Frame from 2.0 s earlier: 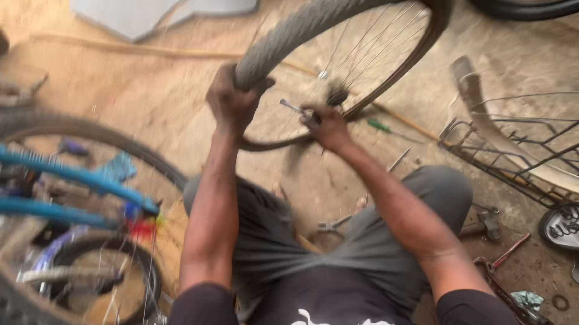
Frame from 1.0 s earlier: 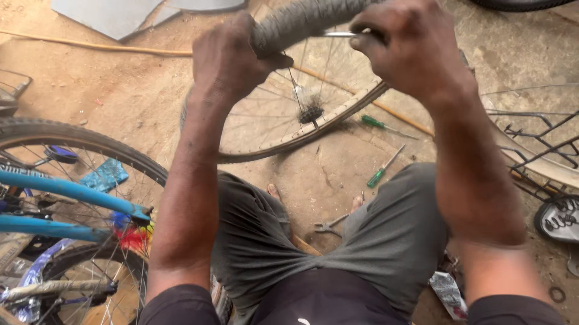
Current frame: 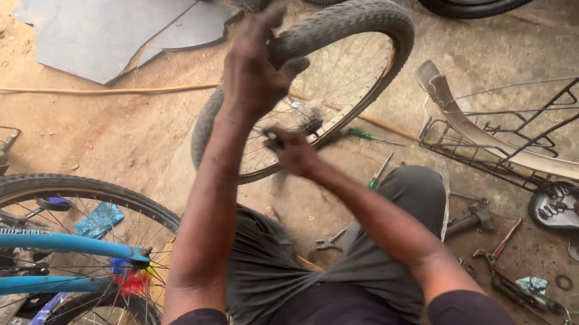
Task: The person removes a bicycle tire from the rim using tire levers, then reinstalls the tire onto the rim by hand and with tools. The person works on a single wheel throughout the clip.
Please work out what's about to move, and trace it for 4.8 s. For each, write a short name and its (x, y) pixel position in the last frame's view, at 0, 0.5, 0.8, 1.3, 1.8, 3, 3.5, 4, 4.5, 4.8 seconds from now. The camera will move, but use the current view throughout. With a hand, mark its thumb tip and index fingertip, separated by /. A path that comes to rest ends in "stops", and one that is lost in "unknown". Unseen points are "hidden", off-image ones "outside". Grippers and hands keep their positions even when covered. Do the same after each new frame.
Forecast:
bicycle wheel with knobby tire: (303, 95) (304, 104) (312, 106) (311, 103) (311, 115) (271, 101) (258, 92) (259, 100) (244, 88) (246, 86)
metal tire lever: (267, 135) (271, 122) (273, 114) (277, 101) hidden hidden hidden (258, 100) (235, 88) (253, 79)
left hand: (301, 63)/(278, 26) (270, 107)/(233, 103) (275, 105)/(244, 97) (247, 96)/(236, 81) (237, 95)/(247, 117) (208, 87)/(217, 113) (204, 80)/(218, 105) (202, 84)/(213, 103) (179, 78)/(191, 93) (175, 80)/(189, 97)
right hand: (267, 142)/(264, 134) (310, 72)/(305, 78) (287, 83)/(300, 71) (276, 111)/(270, 112) (290, 99)/(287, 106) (245, 109)/(236, 117) (240, 101)/(225, 104) (239, 110)/(225, 109) (222, 102)/(203, 103) (231, 99)/(217, 104)

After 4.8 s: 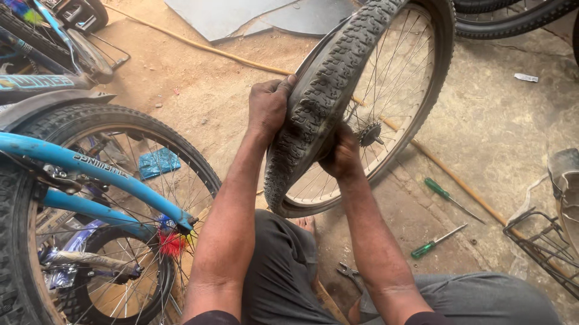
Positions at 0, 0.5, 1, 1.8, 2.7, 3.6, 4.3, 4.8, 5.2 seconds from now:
bicycle wheel with knobby tire: (357, 108) (375, 129) (374, 122) (352, 114) (358, 116) (390, 122) (387, 120) (372, 101) (365, 115)
metal tire lever: (370, 105) (416, 103) (373, 122) (323, 144) (337, 154) hidden (471, 101) (475, 110) (479, 117)
black rubber inner tube: hidden hidden hidden hidden hidden (398, 162) (402, 160) (407, 164) (350, 216)
left hand: (292, 77)/(295, 98) (331, 104)/(321, 129) (324, 91)/(331, 100) (306, 59)/(305, 79) (337, 79)/(335, 75) (316, 85)/(305, 108) (354, 104)/(321, 79) (303, 63)/(283, 68) (305, 78)/(283, 78)
right hand: (336, 115)/(320, 115) (388, 106)/(377, 96) (376, 90)/(359, 82) (302, 148)/(297, 148) (318, 156)/(309, 150) (389, 171)/(379, 175) (453, 98)/(449, 108) (396, 151)/(408, 149) (326, 240)/(331, 243)

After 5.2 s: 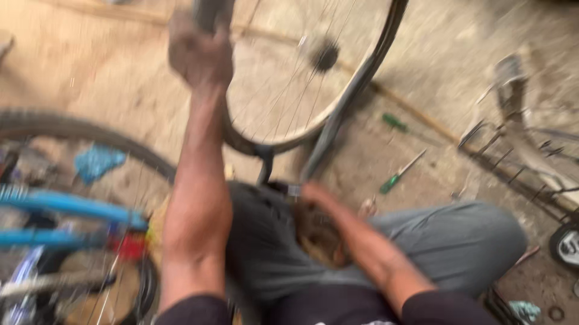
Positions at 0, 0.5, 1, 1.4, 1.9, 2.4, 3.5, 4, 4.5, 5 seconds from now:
bicycle wheel with knobby tire: (306, 50) (292, 73) (321, 66) (284, 93) (283, 93) (282, 105) (293, 112) (309, 97) (312, 113) (320, 113)
metal tire lever: (428, 29) (435, 42) (478, 20) (510, 15) (383, 68) (371, 81) (373, 102) (446, 97) (396, 100) (331, 116)
black rubber inner tube: (317, 162) (379, 111) (371, 163) stops
left hand: (223, 14)/(197, 19) (278, 30)/(247, 36) (296, 46)/(271, 16) (319, 37)/(272, 59) (297, 48)/(241, 18) (313, 63)/(261, 61) (273, 68)/(245, 50) (264, 79)/(225, 63) (305, 103)/(266, 103) (307, 104)/(267, 99)
right hand: (299, 191)/(305, 192) (421, 69)/(427, 54) (467, 43)/(474, 24) (492, 41)/(497, 23) (405, 87)/(396, 68) (399, 80)/(385, 71) (379, 111)/(379, 96) (462, 106)/(459, 101) (423, 93)/(413, 93) (358, 112)/(352, 106)

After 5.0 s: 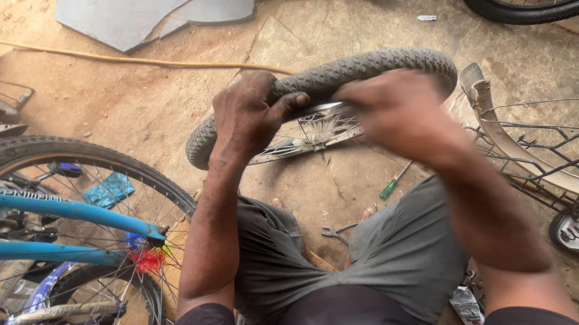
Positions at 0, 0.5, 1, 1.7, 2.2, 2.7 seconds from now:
bicycle wheel with knobby tire: (317, 110) (316, 101) (314, 103) (321, 115) (323, 132) (319, 128)
metal tire lever: (326, 107) (358, 94) (344, 86) (334, 81) (327, 77) hidden
left hand: (306, 103)/(273, 103) (296, 81)/(278, 60) (319, 64)/(299, 55) (334, 79)/(315, 70) (324, 107)/(302, 102) (329, 51)/(318, 67)
right hand: (347, 101)/(342, 99) (366, 107)/(365, 90) (349, 95)/(350, 84) (357, 24)/(352, 21) (280, 10)/(283, 7) unknown

